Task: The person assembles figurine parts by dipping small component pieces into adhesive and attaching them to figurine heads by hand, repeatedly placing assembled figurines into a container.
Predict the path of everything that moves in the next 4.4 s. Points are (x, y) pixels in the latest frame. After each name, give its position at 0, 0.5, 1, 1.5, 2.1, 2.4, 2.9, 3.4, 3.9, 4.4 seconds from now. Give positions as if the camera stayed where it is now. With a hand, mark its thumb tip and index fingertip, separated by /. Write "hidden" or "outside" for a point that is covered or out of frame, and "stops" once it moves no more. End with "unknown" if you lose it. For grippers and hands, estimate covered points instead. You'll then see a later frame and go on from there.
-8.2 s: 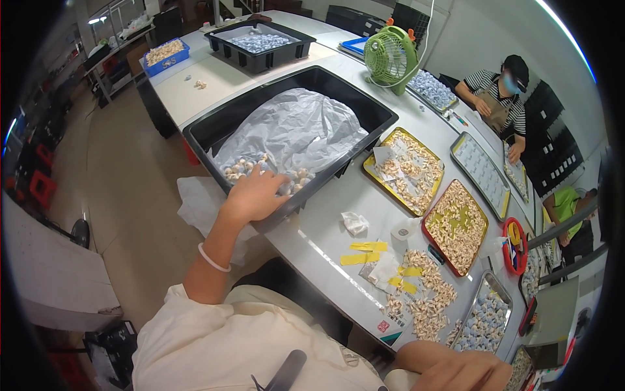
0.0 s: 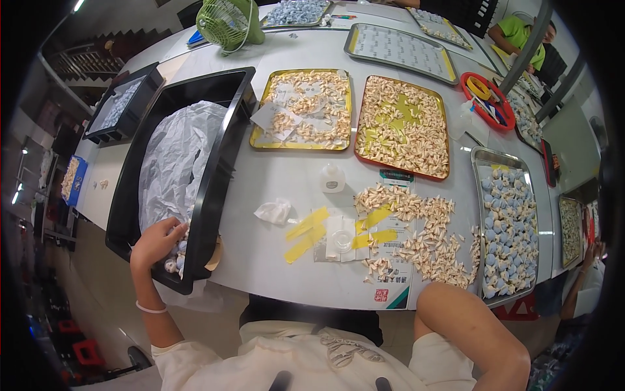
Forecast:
blue and cream figurine head: hidden hidden hidden hidden (163, 226) (229, 316) (313, 276) (315, 275) (310, 264) (310, 260)
small cream figurine part: hidden hidden hidden hidden hidden hidden (446, 239) (450, 258) (405, 291) (412, 273)
left hand: (184, 230)/(179, 235) (189, 242)/(190, 222) (192, 251)/(195, 238) (191, 244)/(192, 230) (165, 235)/(166, 219) (238, 335)/(225, 323) (312, 291)/(312, 276) (313, 284)/(314, 269) (309, 266)/(311, 259) (316, 269)/(313, 254)

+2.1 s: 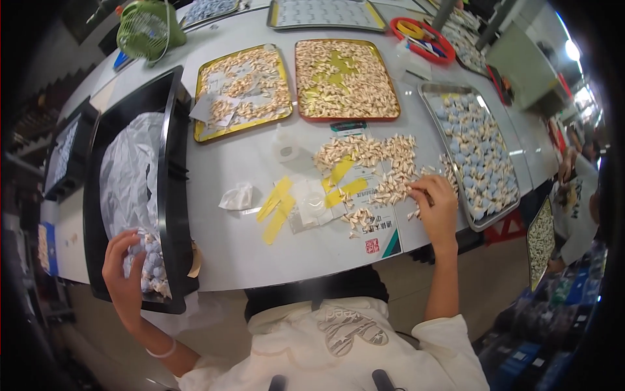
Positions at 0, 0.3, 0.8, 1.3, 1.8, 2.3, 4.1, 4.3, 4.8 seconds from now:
blue and cream figurine head: (135, 250) (227, 318) (296, 249) (298, 248) (289, 238) (288, 234) (307, 260) (309, 260) (313, 261)
small cream figurine part: hidden hidden (418, 174) (428, 192) (394, 237) (395, 217) (414, 207) stops
left hand: (140, 259)/(136, 241) (243, 335)/(226, 327) (301, 265)/(296, 250) (299, 258)/(296, 242) (289, 240)/(288, 233) (296, 241)/(290, 227) (313, 269)/(313, 255) stops
right hand: (416, 194)/(418, 188) (426, 186)/(429, 179) (425, 181)/(426, 174) (434, 197)/(436, 190) (400, 243)/(396, 237) (401, 226)/(398, 217) (424, 201)/(426, 200) (422, 202)/(426, 201) (419, 207)/(425, 206)

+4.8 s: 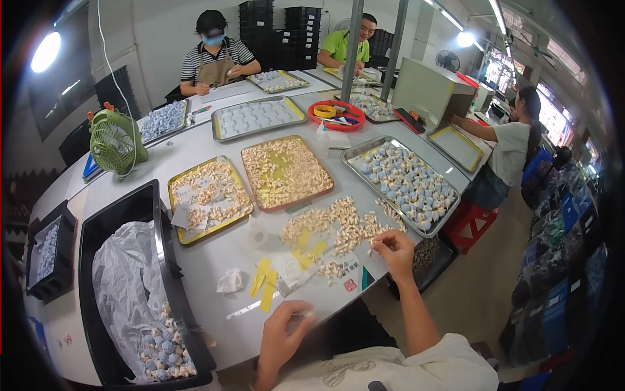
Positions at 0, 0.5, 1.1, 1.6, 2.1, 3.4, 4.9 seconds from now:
small cream figurine part: (371, 250) (376, 264) hidden hidden (386, 249) (390, 239) (388, 246)
left hand: (312, 320)/(308, 309) (318, 324)/(314, 314) (308, 323)/(307, 318) (322, 335)/(322, 325) (326, 340)/(324, 330) (331, 339)/(331, 327) (325, 330)/(326, 320)
right hand: (373, 245)/(377, 242) (373, 262)/(385, 257) (380, 261)/(385, 252) (384, 255)/(390, 252) (388, 245)/(394, 244) (395, 237)/(397, 234) (390, 244)/(394, 242)

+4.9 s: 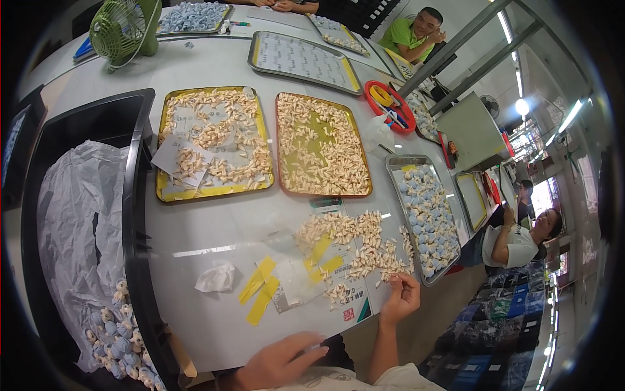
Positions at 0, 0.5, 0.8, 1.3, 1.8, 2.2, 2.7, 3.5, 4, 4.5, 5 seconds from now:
blue and cream figurine head: hidden hidden hidden hidden hidden hidden (268, 329) (275, 339) (284, 344) (276, 338) (273, 333)
small cream figurine part: (393, 278) (392, 276) (393, 277) (396, 274) (396, 272) (388, 275) (392, 283) (341, 286) (312, 283) (315, 277) (322, 307)
left hand: (317, 358)/(325, 352) (314, 354)/(318, 344) (312, 352)/(315, 344) (312, 357)/(314, 345) (313, 361)/(317, 347) (300, 353)/(295, 337) (274, 341)/(264, 313) (283, 357)/(273, 330) (291, 361)/(285, 335) (285, 357)/(277, 329) (284, 352)/(269, 322)
right hand: (396, 278)/(400, 277) (396, 275)/(399, 273) (396, 276)/(398, 274) (397, 276)/(402, 274) (397, 276)/(400, 273) (396, 276)/(399, 272) (394, 284)/(398, 279) (340, 289)/(345, 282) (325, 277)/(321, 271) (329, 274)/(324, 269) (322, 307)/(323, 299)

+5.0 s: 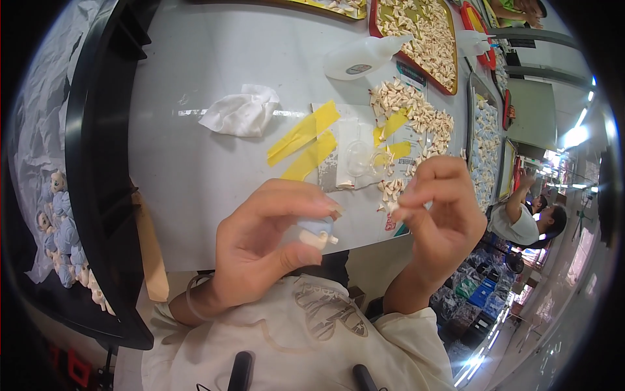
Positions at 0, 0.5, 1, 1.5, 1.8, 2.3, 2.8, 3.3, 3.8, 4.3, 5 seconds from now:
blue and cream figurine head: (315, 233) (303, 240) (318, 265) (319, 243) (316, 227) (308, 220) (317, 227) (320, 232) (307, 225) (311, 229) (309, 238)
small cream figurine part: (392, 207) (349, 253) (335, 263) (334, 242) (332, 224) (320, 223) (328, 231) (332, 234) (319, 230) hidden hidden
small cream figurine part: hidden hidden hidden hidden (408, 131) (422, 153) (416, 171) (403, 160) (403, 170) (399, 169) (402, 179)
left hand: (325, 270)/(314, 211) (292, 284)/(309, 222) (317, 282)/(325, 249) (320, 265)/(322, 230) (320, 251)/(319, 212) (306, 240)/(310, 205) (311, 249)/(318, 214) (315, 254)/(321, 218) (305, 246)/(300, 207) (311, 247)/(313, 211) (312, 264)/(313, 216)
right hand: (389, 206)/(401, 195) (334, 259)/(363, 244) (323, 260)/(351, 259) (428, 174)/(434, 171) (417, 141)/(423, 138) (422, 162)/(429, 156) (418, 178)/(423, 170) (405, 169)/(410, 159) (406, 176)/(409, 169) (404, 177)/(410, 170) (403, 186)/(409, 176)

